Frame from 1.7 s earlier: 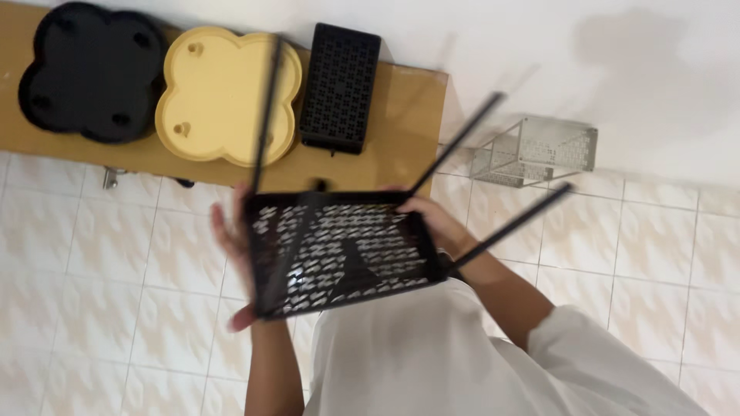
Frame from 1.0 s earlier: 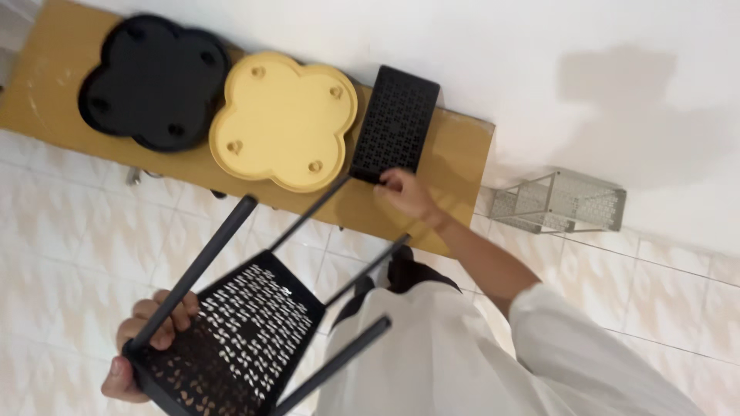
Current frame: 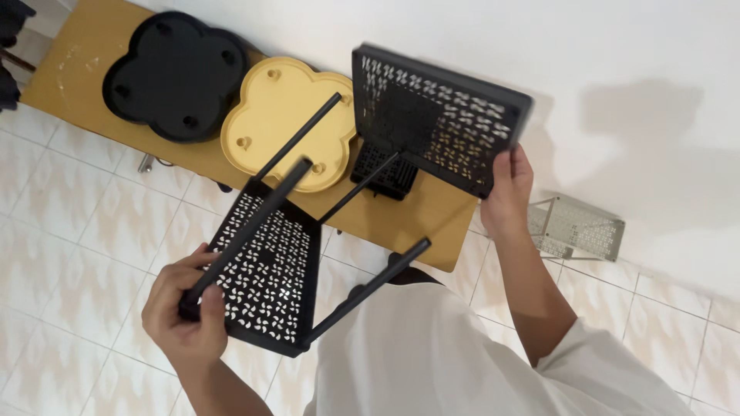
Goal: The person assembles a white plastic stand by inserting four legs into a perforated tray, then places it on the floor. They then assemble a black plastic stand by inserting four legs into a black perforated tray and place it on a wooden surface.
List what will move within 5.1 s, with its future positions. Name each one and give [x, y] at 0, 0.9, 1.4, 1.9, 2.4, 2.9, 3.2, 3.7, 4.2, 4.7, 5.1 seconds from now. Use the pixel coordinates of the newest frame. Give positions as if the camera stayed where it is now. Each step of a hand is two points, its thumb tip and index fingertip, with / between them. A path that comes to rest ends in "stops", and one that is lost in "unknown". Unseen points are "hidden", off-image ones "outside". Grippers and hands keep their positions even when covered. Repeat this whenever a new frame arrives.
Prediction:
black perforated tray with four legs: [264, 263] [307, 308] [365, 257] [533, 213] [581, 203] [582, 207] [551, 224] [521, 287] [473, 253] [472, 245] [458, 261]
black perforated tray: [437, 118] [621, 155] [639, 162] [679, 141] [694, 140] [699, 134] [645, 138] [609, 142] [482, 147] [475, 127] [484, 143]
left hand: [207, 283]/[212, 281] [201, 274]/[209, 259] [402, 364]/[378, 339] [594, 342]/[581, 331] [634, 309]/[616, 302] [604, 260]/[606, 248] [622, 245]/[608, 235] [575, 228]/[554, 189] [450, 219]/[443, 194] [424, 231]/[428, 213] [411, 236]/[412, 220]
right hand: [500, 153]/[493, 146] [615, 284]/[639, 232] [656, 301]/[652, 244] [698, 252]/[679, 238] [738, 258]/[726, 214] [694, 241]/[684, 218] [671, 240]/[655, 232] [575, 238]/[603, 240] [626, 225]/[623, 213] [547, 228]/[544, 205] [536, 241]/[525, 232]

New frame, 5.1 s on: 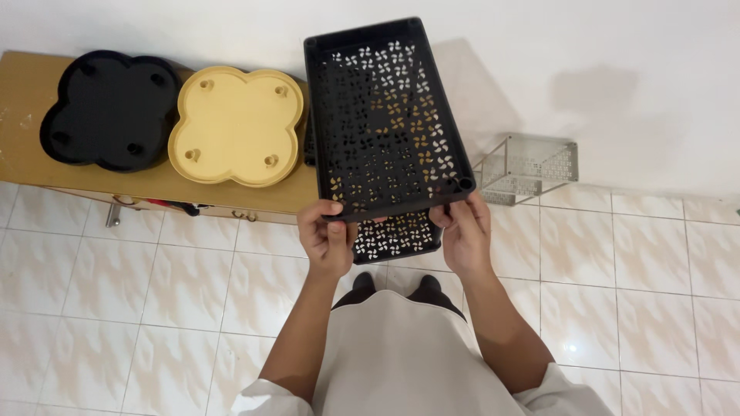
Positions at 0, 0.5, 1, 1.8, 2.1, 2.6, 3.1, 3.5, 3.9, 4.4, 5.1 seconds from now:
black perforated tray with four legs: [391, 235] [400, 237] [424, 231] [456, 225] [457, 216] [430, 159] [427, 135] [424, 175] [406, 177] [395, 138] [428, 75]
black perforated tray: [384, 119] [392, 126] [422, 124] [441, 118] [452, 109] [456, 110] [533, 102] [524, 153] [499, 167] [416, 190] [506, 247]
left hand: [338, 224]/[336, 209] [348, 221]/[344, 206] [393, 219]/[392, 204] [421, 218]/[411, 201] [441, 226]/[407, 174] [429, 210]/[433, 215] [426, 143]/[395, 107] [423, 85]/[435, 72] [379, 103]/[397, 101] [311, 124]/[327, 125] [447, 280]/[416, 230]
right hand: [457, 196]/[445, 191] [469, 198]/[451, 190] [523, 174]/[473, 192] [535, 164]/[490, 187] [518, 171]/[491, 170] [535, 196]/[508, 176] [613, 193]/[572, 148] [619, 206]/[572, 156] [607, 227]/[563, 162] [501, 266]/[491, 222] [619, 240]/[548, 167]

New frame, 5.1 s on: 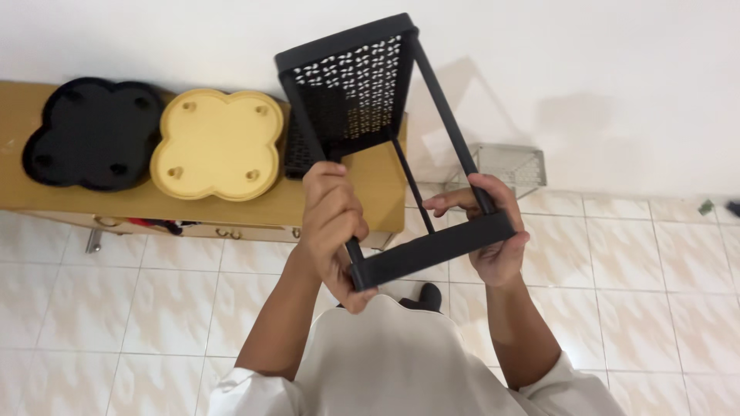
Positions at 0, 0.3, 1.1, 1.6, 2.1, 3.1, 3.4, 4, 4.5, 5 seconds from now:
black perforated tray with four legs: [347, 92] [387, 96] [486, 67] [508, 51] [586, 88] [582, 175] [567, 190] [561, 194] [577, 185] [592, 180]
black perforated tray: [434, 248] [469, 262] [585, 236] [614, 215] [607, 243] [421, 227] [414, 229] [413, 206] [430, 206] [418, 214]
left hand: [377, 283]/[350, 237] [418, 305]/[400, 249] [559, 288]/[529, 232] [584, 264]/[551, 218] [540, 257]/[506, 223] [414, 162]/[428, 195] [417, 162]/[430, 196] [412, 153]/[437, 200] [450, 160]/[447, 218] [420, 195]/[423, 230]
right hand: [532, 236]/[471, 172] [566, 250]/[509, 204] [697, 225]/[642, 193] [723, 200]/[666, 169] [729, 227]/[643, 166] [437, 206]/[457, 191] [437, 215]/[454, 203] [467, 241]/[462, 217] [475, 250]/[478, 226] [470, 263]/[476, 232]

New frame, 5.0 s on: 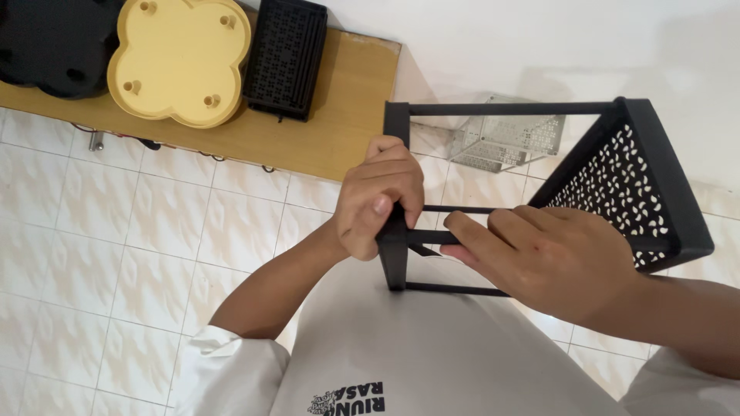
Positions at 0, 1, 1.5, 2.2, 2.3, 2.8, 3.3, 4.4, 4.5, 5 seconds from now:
black perforated tray with four legs: [619, 185] [493, 81] outside [536, 241] [540, 263] [532, 266] [559, 86] [594, 240] stops
black perforated tray: [395, 202] [428, 220] [481, 198] [343, 250] [345, 265] [335, 267] [346, 216] [369, 243] [369, 251] [356, 262]
left hand: [388, 194]/[401, 220] [383, 194]/[384, 154] [419, 262]/[414, 185] [330, 162]/[360, 168] [308, 176]/[363, 189] [284, 222]/[342, 250] [230, 184]/[300, 193] [308, 379]/[364, 306] [318, 379]/[368, 313] [325, 371]/[364, 326]
right hand: [452, 258]/[465, 223] [527, 252]/[529, 156] [590, 207]/[540, 194] [619, 107]/[527, 169] [611, 118]/[522, 184] [598, 188]/[548, 225] [687, 194]/[616, 135] outside/[647, 321] outside/[664, 323] outside/[680, 338]

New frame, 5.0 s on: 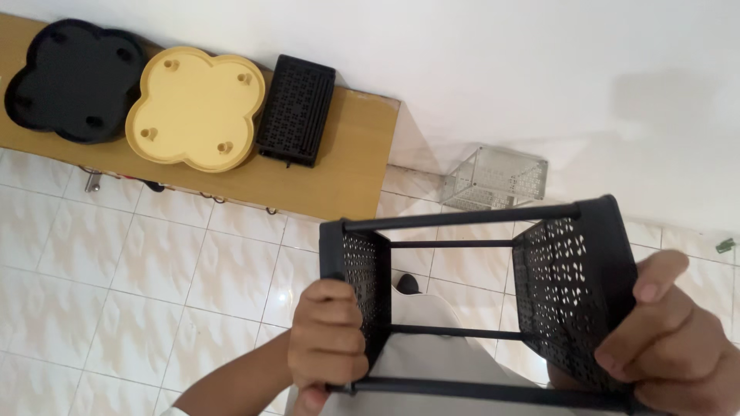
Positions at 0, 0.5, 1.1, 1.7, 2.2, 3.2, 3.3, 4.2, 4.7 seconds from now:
black perforated tray with four legs: [569, 295] [467, 219] [455, 164] [506, 168] [528, 200] [514, 219] [505, 203] [295, 189] [355, 152]
black perforated tray: [358, 295] [285, 256] [286, 220] [281, 234] [354, 228] [362, 243] [352, 233] [359, 144] [352, 126]
left hand: [320, 397]/[358, 360] [181, 209]/[252, 230] [225, 114]/[266, 112] [231, 361]/[295, 262] [310, 250]/[349, 237] [328, 152]/[357, 188] [306, 148]/[346, 182] [220, 184]/[261, 185] [315, 171]/[316, 155]
right hand: [704, 391]/[645, 388] [539, 206]/[529, 146] [502, 227]/[488, 232] [618, 273]/[563, 268] [675, 269]/[570, 237] [581, 211]/[558, 174] [537, 218]/[529, 185] [341, 235]/[330, 205] [342, 199]/[322, 183]

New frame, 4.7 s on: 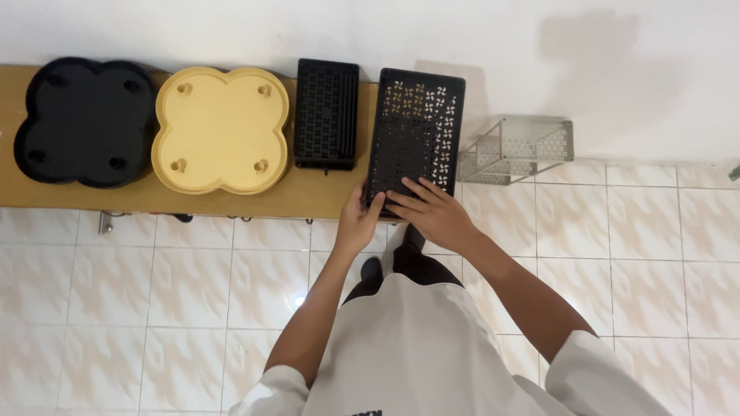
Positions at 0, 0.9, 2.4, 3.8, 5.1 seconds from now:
black perforated tray with four legs: [402, 159] [385, 127] [381, 112] stops
black perforated tray: [414, 141] [392, 105] [386, 90] stops
left hand: [381, 194]/[373, 175] [327, 141]/[334, 142] [337, 37]/[350, 53] [326, 132]/[322, 125] [339, 93]/[352, 86]
right hand: [412, 217]/[390, 205] [382, 184]/[371, 165] [429, 48]/[431, 52] [419, 122]/[421, 103] [345, 146]/[348, 138]

